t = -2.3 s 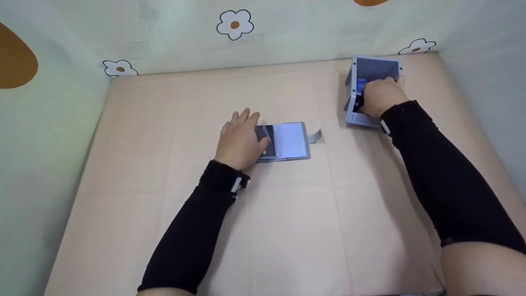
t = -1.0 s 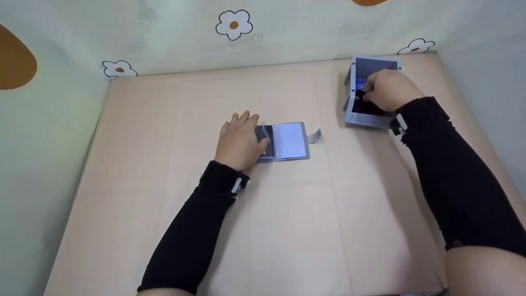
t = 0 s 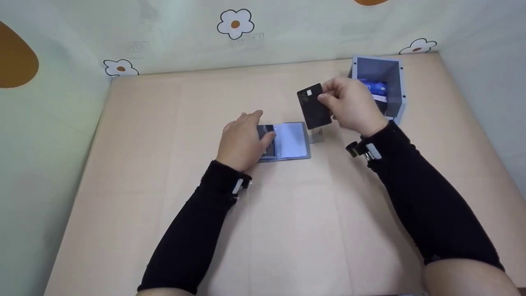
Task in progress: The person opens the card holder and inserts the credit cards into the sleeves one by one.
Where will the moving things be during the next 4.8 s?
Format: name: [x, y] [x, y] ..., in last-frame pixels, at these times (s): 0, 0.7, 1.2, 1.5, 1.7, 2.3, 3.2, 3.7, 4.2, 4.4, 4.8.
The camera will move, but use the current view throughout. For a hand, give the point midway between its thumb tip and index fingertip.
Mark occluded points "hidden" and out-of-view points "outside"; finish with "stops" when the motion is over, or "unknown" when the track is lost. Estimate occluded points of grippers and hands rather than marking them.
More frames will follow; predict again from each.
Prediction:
black credit card: [314, 106] [283, 126] [277, 126] [272, 128] [271, 130] [270, 134] [273, 138] [275, 139] [276, 139] [278, 139] [283, 139]
left hand: [265, 125] [272, 122] [267, 120] [264, 121] [262, 122] [261, 126] [265, 133] [270, 135] [270, 137] [270, 137] [274, 140]
right hand: [317, 99] [287, 121] [288, 120] [288, 131] [290, 135] stops

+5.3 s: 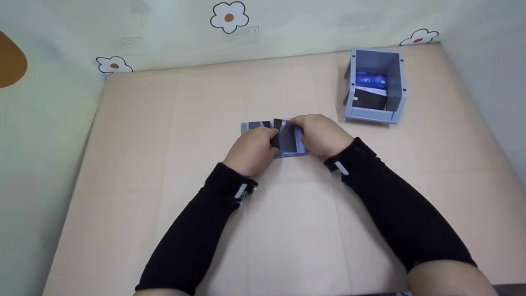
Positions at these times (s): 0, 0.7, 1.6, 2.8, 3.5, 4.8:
black credit card: [284, 136] [286, 136] [289, 135] [267, 134] [261, 138] [264, 138]
black credit card: [370, 99] [370, 99] [370, 99] [370, 99] [370, 99] [359, 98]
left hand: [276, 145] [277, 147] [290, 144] [262, 133] [254, 138] [254, 140]
right hand: [294, 130] [295, 127] [296, 125] [291, 131] [292, 130] [363, 97]

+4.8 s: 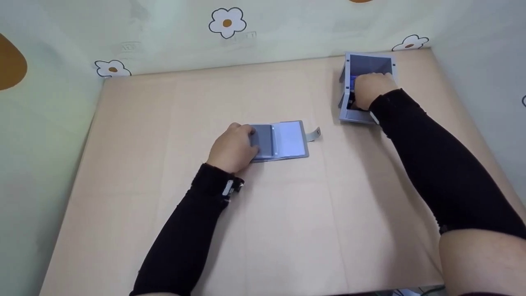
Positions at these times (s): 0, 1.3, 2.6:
black credit card: [353, 101] [353, 97] [360, 84]
right hand: [358, 100] [355, 97] [359, 68]

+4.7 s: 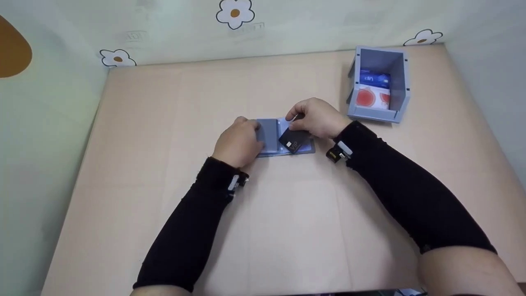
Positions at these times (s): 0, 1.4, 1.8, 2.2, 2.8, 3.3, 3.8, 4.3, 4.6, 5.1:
black credit card: [296, 136] [293, 143] [291, 139] [288, 137] [284, 137] [281, 136] [280, 135] [274, 134] [271, 134] [267, 135]
right hand: [285, 128] [283, 133] [282, 130] [280, 126] [275, 124] [286, 117] [284, 121] [279, 123] [278, 128] [272, 133]

